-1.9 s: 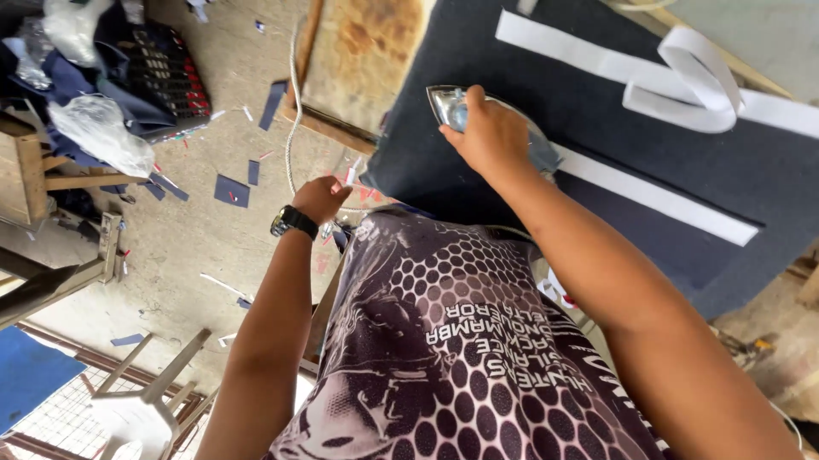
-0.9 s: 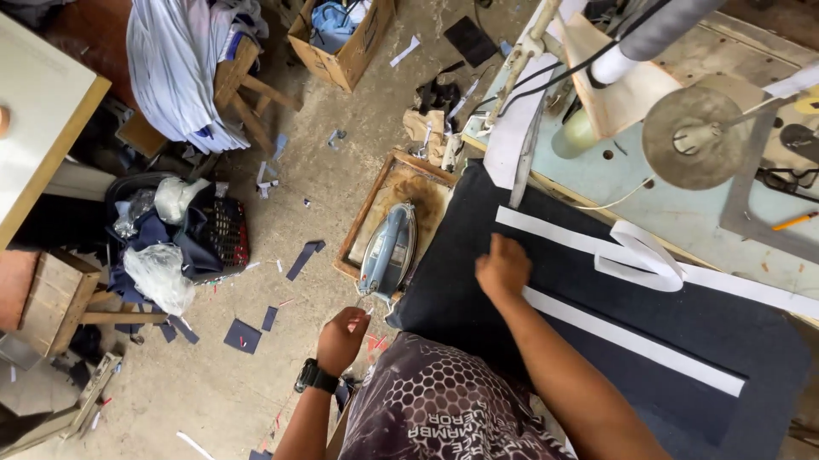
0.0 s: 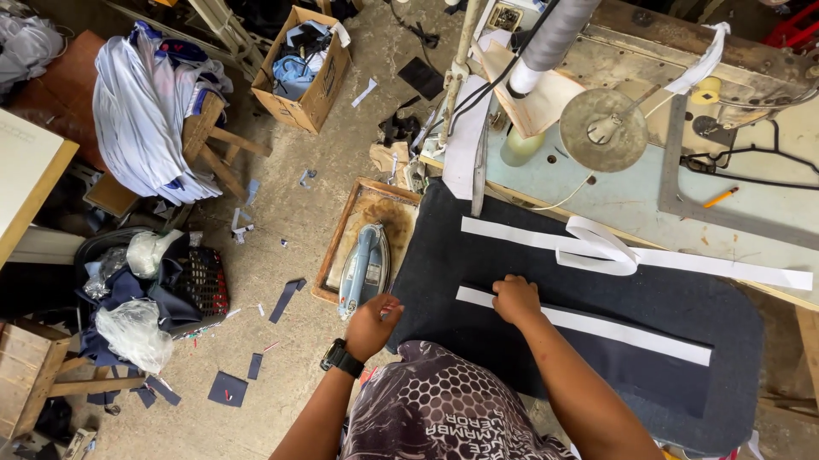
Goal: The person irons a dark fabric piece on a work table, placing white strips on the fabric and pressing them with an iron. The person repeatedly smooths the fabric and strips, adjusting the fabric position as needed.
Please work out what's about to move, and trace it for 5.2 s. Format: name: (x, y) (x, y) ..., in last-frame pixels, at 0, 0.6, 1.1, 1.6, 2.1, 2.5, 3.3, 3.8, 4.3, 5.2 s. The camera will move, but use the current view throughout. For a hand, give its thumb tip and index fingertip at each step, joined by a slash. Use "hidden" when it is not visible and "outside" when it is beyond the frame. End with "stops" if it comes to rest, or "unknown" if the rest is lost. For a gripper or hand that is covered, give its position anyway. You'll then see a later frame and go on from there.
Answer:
dark navy fabric piece: (589, 348) (541, 347) (671, 398) (724, 406) (785, 425) (730, 390) (584, 360) (593, 351) stops
left hand: (402, 308)/(397, 304) (521, 297)/(540, 271) (592, 335)/(599, 345) (666, 391)/(667, 376) (684, 390)/(680, 375) (562, 340)/(549, 338) (450, 288)/(446, 284) (449, 294)/(435, 279) (521, 331)/(517, 328) (586, 334)/(584, 331)
right hand: (496, 299)/(496, 292) (598, 317)/(557, 314) (706, 418)/(699, 349) (708, 383)/(706, 329) (788, 399)/(765, 389) outside (709, 385)/(703, 375) (706, 335)/(707, 323) (627, 257)/(632, 243) (626, 258)/(625, 256)

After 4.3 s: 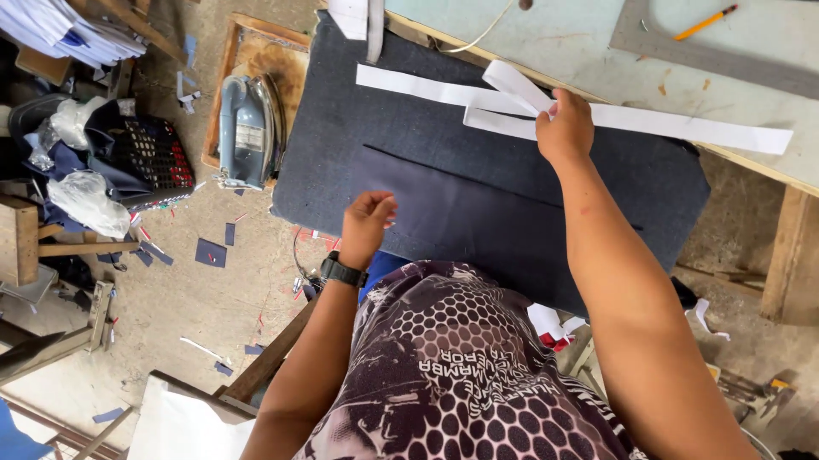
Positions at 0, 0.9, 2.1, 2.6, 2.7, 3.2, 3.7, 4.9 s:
white fabric strip: (514, 102) (511, 106) (456, 215) (489, 212) (493, 211) (496, 206) (491, 207) (501, 205)
left hand: (391, 201)/(391, 197) (453, 205)/(457, 202) (379, 188)/(378, 187) (372, 180)/(365, 175) (369, 178)/(365, 176) (364, 172)/(361, 177) (363, 173)/(358, 174) (367, 164)/(362, 173)
right hand: (545, 115)/(556, 96) (546, 117)/(549, 114) (565, 260)/(570, 266) (623, 256)/(628, 251) (627, 253)/(633, 250) (638, 249)/(652, 233) (632, 246)/(646, 241) (637, 243)/(648, 244)

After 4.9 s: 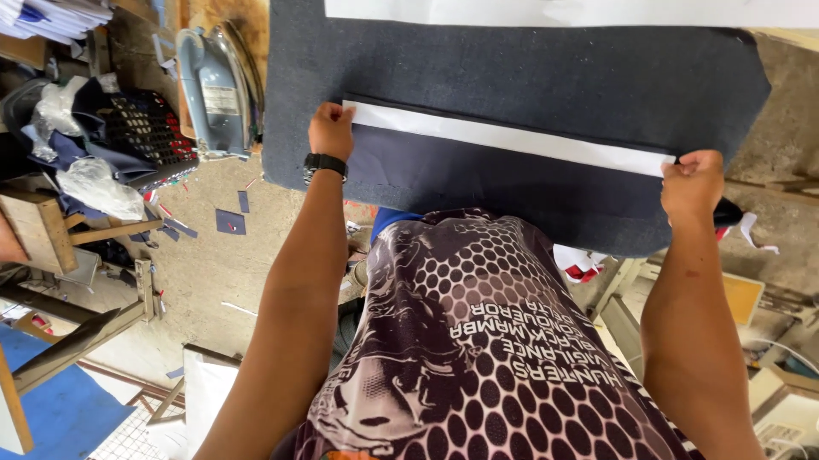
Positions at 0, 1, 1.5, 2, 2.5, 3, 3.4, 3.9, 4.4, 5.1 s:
light blue clothes iron: (219, 91) (219, 91) (219, 91) (219, 91) (219, 91) (219, 91) (219, 91) (191, 40) (418, 164) (408, 131)
left hand: (350, 109)/(346, 119) (349, 108)/(346, 117) (355, 112)/(350, 110) (367, 132)/(358, 104) (365, 136)/(361, 105) (365, 143)/(365, 109) (363, 132)/(362, 105) (365, 143)/(372, 128) (364, 155)/(360, 113) (358, 156)/(355, 114)
right hand: (670, 161)/(684, 161) (672, 165)/(687, 163) (677, 163)/(685, 162) (566, 147)/(573, 144) (406, 165)/(419, 127) (391, 143)/(402, 119) (206, 80)/(245, 56) (138, 9)/outside (379, 146)/(408, 128) (364, 140)/(383, 110)

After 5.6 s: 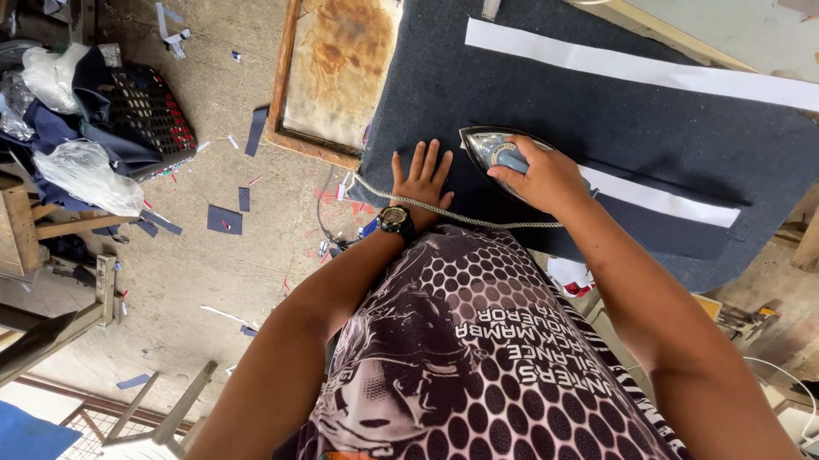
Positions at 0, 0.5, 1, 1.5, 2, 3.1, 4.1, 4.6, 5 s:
light blue clothes iron: (525, 162) (520, 161) (519, 164) (458, 161) (443, 160) (496, 161) (538, 168) (575, 181) (592, 187)
left hand: (451, 195)/(450, 152) (441, 223)/(435, 205) (538, 163)/(511, 181) (483, 168)/(466, 166) (460, 179)/(459, 156) (521, 186)/(523, 167) (564, 196)/(567, 177) (607, 207)/(608, 191) (626, 212)/(626, 196)
right hand: (492, 169)/(508, 141) (486, 167)/(501, 138) (598, 158)/(610, 154) (616, 216)/(626, 188) (639, 198)/(636, 187) (656, 201)/(652, 195) (675, 209)/(674, 199) (707, 215)/(711, 206) (704, 222)/(732, 205)

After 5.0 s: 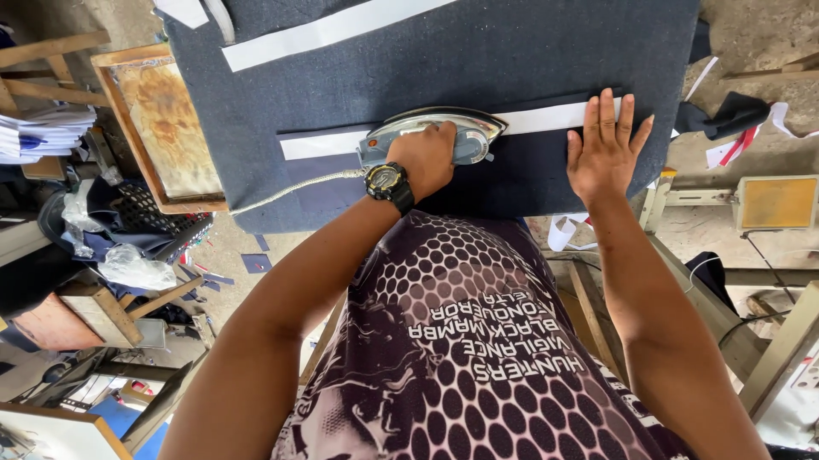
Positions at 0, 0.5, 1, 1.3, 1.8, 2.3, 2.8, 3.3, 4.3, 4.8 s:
light blue clothes iron: (434, 141) (475, 130) (522, 121) (543, 119) (497, 129) (489, 135) (542, 122) (570, 118) (542, 120) (569, 116)
left hand: (447, 159)/(442, 144) (491, 148)/(489, 133) (534, 133)/(539, 123) (557, 130)/(562, 120) (509, 148)/(509, 128) (500, 152)/(500, 138) (555, 134)/(553, 122) (584, 127)/(588, 114) (557, 135)/(555, 117) (581, 126)/(584, 118)
right hand: (571, 128)/(593, 95) (592, 130)/(615, 94) (609, 129)/(624, 96) (617, 130)/(636, 100) (602, 136)/(619, 107) (602, 135)/(620, 107) (611, 153)/(632, 129) (623, 154)/(652, 129) stops

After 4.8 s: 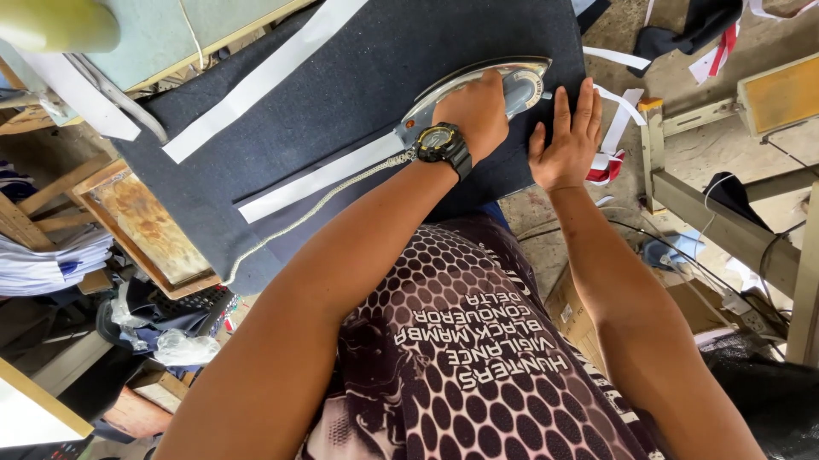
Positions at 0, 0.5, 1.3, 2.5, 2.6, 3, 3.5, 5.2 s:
light blue clothes iron: (475, 102) (477, 103) (478, 103) (417, 130) (416, 130) (419, 130) (455, 112) (482, 101)
left hand: (489, 108)/(489, 99) (494, 107)/(492, 97) (495, 111)/(494, 99) (440, 147)/(423, 132) (439, 149)/(422, 132) (443, 147)/(427, 129) (475, 119)/(465, 105) unknown

